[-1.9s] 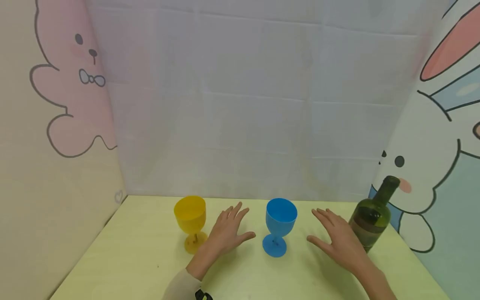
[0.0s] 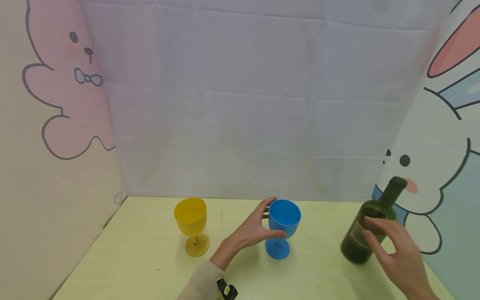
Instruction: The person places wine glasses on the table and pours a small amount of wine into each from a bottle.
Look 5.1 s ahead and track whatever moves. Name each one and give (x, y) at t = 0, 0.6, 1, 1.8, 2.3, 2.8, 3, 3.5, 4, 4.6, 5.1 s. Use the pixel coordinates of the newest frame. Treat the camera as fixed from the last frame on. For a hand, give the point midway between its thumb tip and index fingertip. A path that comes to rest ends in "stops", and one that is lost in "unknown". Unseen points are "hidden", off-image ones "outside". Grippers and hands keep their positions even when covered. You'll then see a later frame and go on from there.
right hand: (365, 226) (384, 221) (397, 221) (392, 215) (385, 213) (379, 212) (377, 212) (376, 212) (378, 212) (373, 212) (363, 211)

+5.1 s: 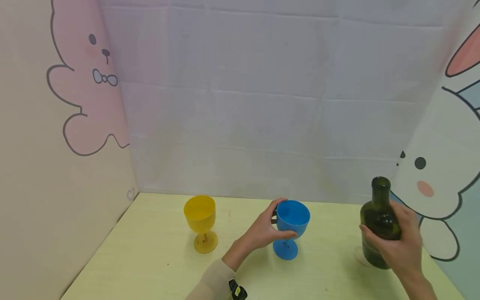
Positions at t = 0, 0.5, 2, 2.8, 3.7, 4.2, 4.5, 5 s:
green glass wine bottle: (380, 225) (375, 226) (361, 226) (362, 231) (366, 229) (367, 229) stops
right hand: (374, 213) (363, 217) (336, 218) (333, 225) stops

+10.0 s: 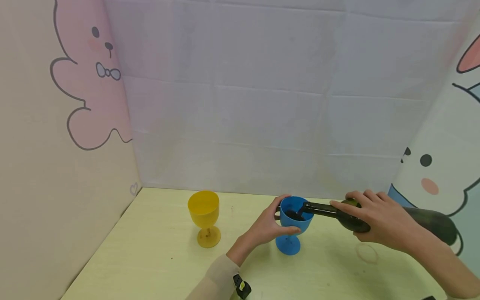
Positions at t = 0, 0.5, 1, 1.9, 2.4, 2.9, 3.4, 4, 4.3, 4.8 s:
green glass wine bottle: (374, 218) (372, 224) (367, 234) (356, 237) (352, 232) (349, 224) (345, 215) (341, 211) (338, 210) (335, 208)
left hand: (294, 212) (294, 212) (294, 212) (293, 212) (293, 212) (293, 211) (293, 211) (285, 205) (279, 204) (253, 204)
right hand: (342, 221) (337, 225) (339, 229) (332, 223) (330, 218) (328, 214) (325, 209) (317, 203) (314, 201) (309, 201)

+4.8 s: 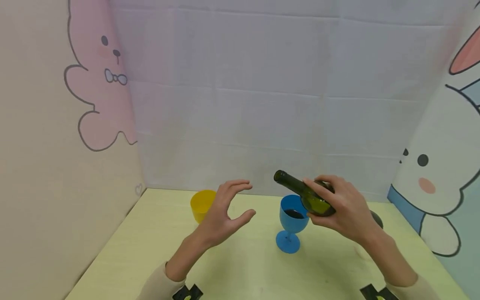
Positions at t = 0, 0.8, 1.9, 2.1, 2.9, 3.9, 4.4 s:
green glass wine bottle: (330, 203) (318, 194) (308, 192) (306, 191) (293, 190) (278, 188) (275, 188)
left hand: (252, 200) (195, 199) (201, 204) stops
right hand: (306, 197) (293, 190) (283, 189) (282, 190) (268, 191) (253, 194) (251, 194)

